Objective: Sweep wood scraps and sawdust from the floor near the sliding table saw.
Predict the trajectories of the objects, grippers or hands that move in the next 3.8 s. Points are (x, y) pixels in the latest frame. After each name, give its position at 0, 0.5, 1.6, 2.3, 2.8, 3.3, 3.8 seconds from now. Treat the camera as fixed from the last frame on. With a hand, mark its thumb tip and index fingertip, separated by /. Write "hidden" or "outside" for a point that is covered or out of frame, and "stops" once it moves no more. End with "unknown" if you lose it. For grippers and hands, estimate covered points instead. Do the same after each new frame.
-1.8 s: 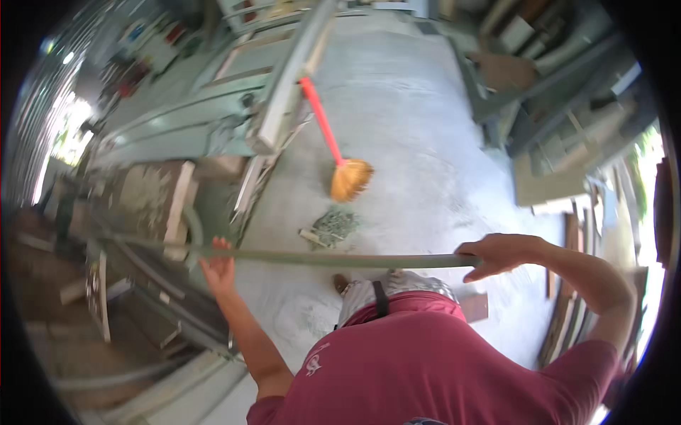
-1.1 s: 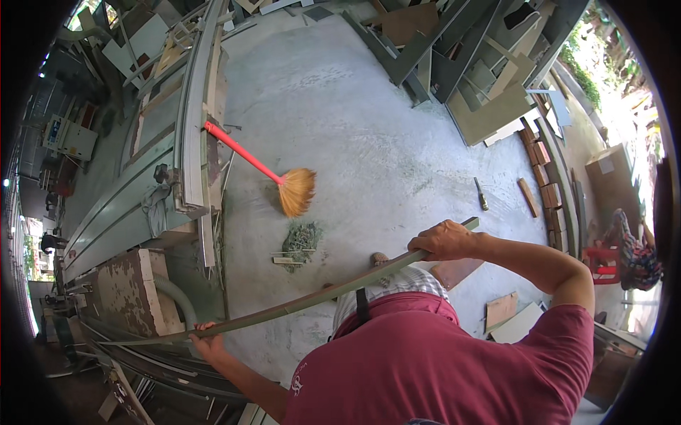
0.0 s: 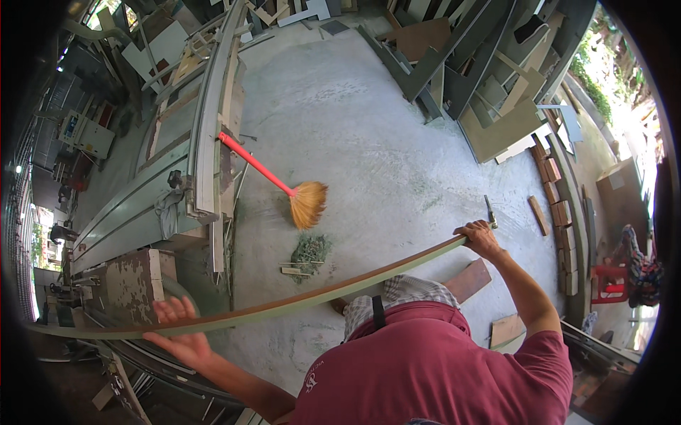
long thin wood strip with brown face and green edge: (261, 311) (290, 315) (285, 317) (332, 304) (315, 294) (296, 261) (256, 280)
left hand: (147, 330)/(155, 303) (173, 325)/(184, 313) (166, 337)/(182, 332) (180, 293)/(192, 288) (182, 275)/(193, 268) (222, 262)/(235, 262) (205, 272)/(214, 272)
right hand: (462, 243)/(459, 236) (502, 236)/(501, 228) (485, 230)/(493, 211) (547, 242)/(553, 246) (540, 246)/(539, 254) (530, 222)/(530, 224) (528, 227)/(526, 233)

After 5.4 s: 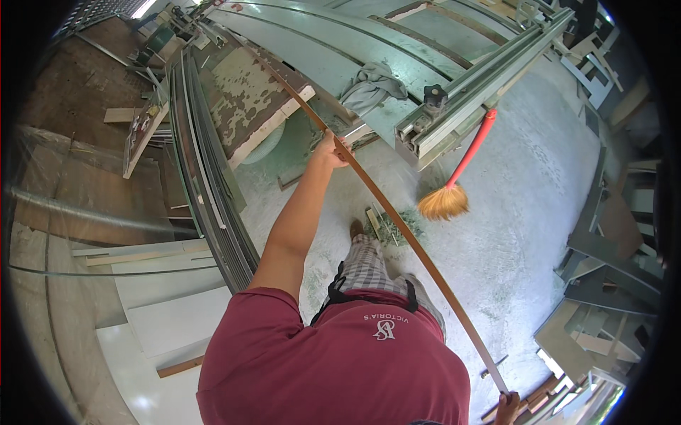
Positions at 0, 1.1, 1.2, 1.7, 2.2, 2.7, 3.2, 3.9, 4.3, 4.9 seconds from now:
long thin wood strip with brown face and green edge: (367, 181) (321, 105) (320, 104) (300, 87) (297, 77) (305, 78) (281, 62) (265, 47) (258, 43) (253, 41)
left hand: (327, 128)/(343, 140) (296, 73)/(294, 85) (294, 72)/(292, 84) (280, 62)/(277, 72) (294, 80)/(287, 84) (328, 93)/(311, 92) (302, 77)/(291, 80) (277, 59)/(269, 61) (268, 51)/(260, 54) (260, 48)/(255, 51)
right hand: (503, 393)/(510, 392) (477, 323)/(485, 327) (475, 317)/(482, 322) (435, 265)/(447, 270) (424, 214)/(435, 223) (412, 184)/(427, 196) (370, 152)/(367, 129) (318, 96)/(317, 80) (300, 78)/(300, 67) (288, 67)/(289, 58)

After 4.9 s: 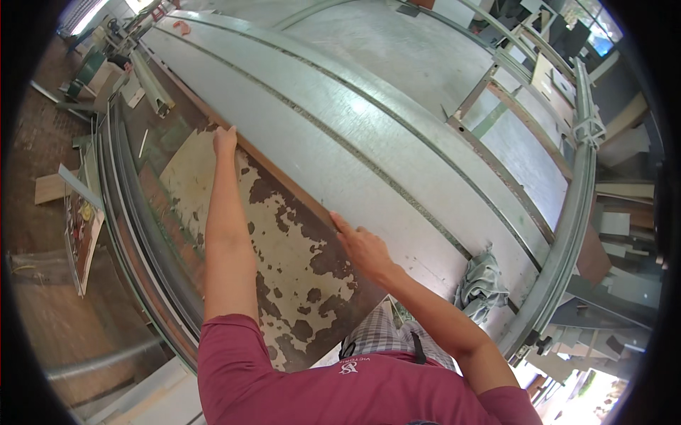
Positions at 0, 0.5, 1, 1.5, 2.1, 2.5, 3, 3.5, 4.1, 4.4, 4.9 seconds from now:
long thin wood strip with brown face and green edge: (232, 132) (247, 158) (394, 301) (458, 375) (456, 416) outside outside (469, 424) (477, 419) (487, 418) (487, 404)
left hand: (234, 127)/(223, 129) (211, 125)/(215, 128) (269, 181)/(281, 169) (362, 289)/(369, 271) (408, 373)/(416, 364) (455, 412)/(457, 408) (445, 415)/(439, 397) (456, 411)/(461, 408) (467, 408)/(468, 398) (476, 403)/(477, 392) (473, 384)/(477, 375)
right hand: (341, 238)/(336, 213) (379, 294)/(379, 261) (510, 402)/(513, 379) (512, 421)/(517, 407) outside outside outside outside outside outside outside

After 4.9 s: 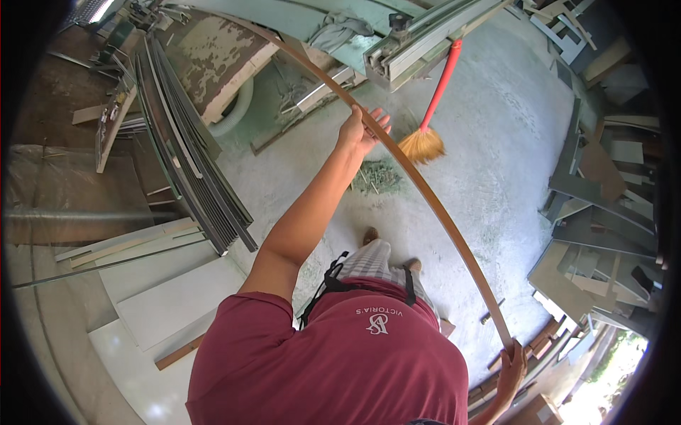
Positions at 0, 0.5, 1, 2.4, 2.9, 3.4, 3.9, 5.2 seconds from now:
long thin wood strip with brown face and green edge: (375, 127) (334, 85) (321, 57) (256, 24) (241, 21) (241, 14) (251, 15) (238, 11)
left hand: (352, 105)/(366, 108) (326, 77)/(338, 83) (306, 52)/(312, 58) (251, 31)/(244, 33) (240, 27)/(235, 29) (240, 23)/(234, 29) (273, 28)/(263, 33) (248, 20)/(238, 22)
right hand: (504, 354)/(514, 342) (489, 308)/(498, 297) (486, 239)/(494, 224) (380, 124)/(375, 105) (336, 90)/(332, 75) (321, 69)/(318, 54) (315, 55)/(314, 43) (287, 37)/(288, 30)

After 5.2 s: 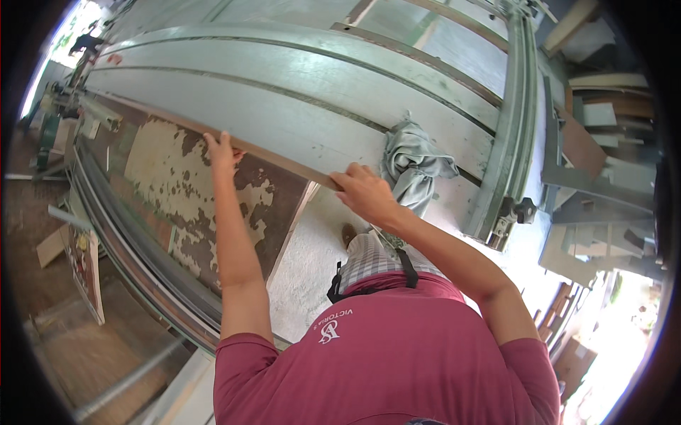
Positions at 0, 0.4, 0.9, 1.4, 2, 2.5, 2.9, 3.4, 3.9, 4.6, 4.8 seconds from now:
long thin wood strip with brown face and green edge: (213, 133) (200, 127) (200, 138) (296, 197) (407, 259) (459, 302) (476, 336) (499, 337) (499, 317) (522, 309) (527, 306)
left hand: (227, 134)/(207, 136) (205, 127)/(190, 130) (196, 134)/(180, 139) (254, 179)/(228, 173) (373, 244)/(338, 238) (473, 300)/(461, 293) (464, 330)/(450, 315) (440, 310)/(434, 293) (488, 306)/(496, 304) (511, 302)/(514, 288) (516, 298)/(520, 283)
right hand: (342, 194)/(335, 177) (302, 183)/(300, 170) (320, 210)/(318, 189) (444, 291)/(443, 270) (493, 310)/(492, 296) (509, 336)/(515, 320) (521, 356)/(524, 349) (544, 358)/(546, 352) (557, 345)/(559, 339) (574, 338)/(576, 332) (578, 334)/(581, 326)

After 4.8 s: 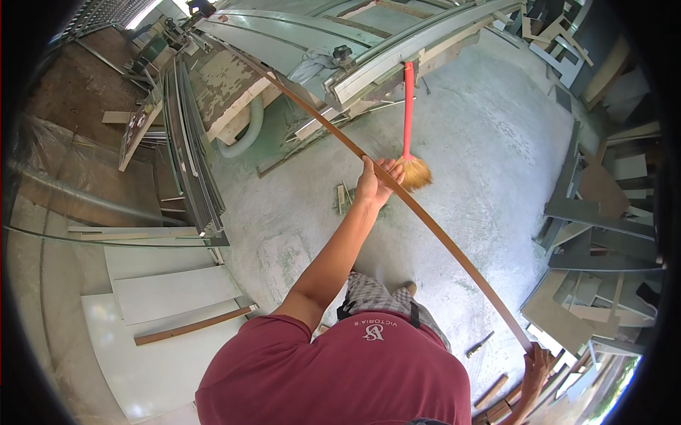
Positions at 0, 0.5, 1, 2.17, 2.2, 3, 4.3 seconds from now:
long thin wood strip with brown face and green edge: (381, 173) (391, 166) (395, 159) (387, 151) (386, 152) (320, 127) (299, 84)
right hand: (527, 359)/(535, 345) (542, 350)/(549, 335) (555, 347)/(564, 327) (554, 355)/(562, 336) (552, 355)/(560, 335) (468, 330)/(478, 311) (422, 202)/(423, 182)

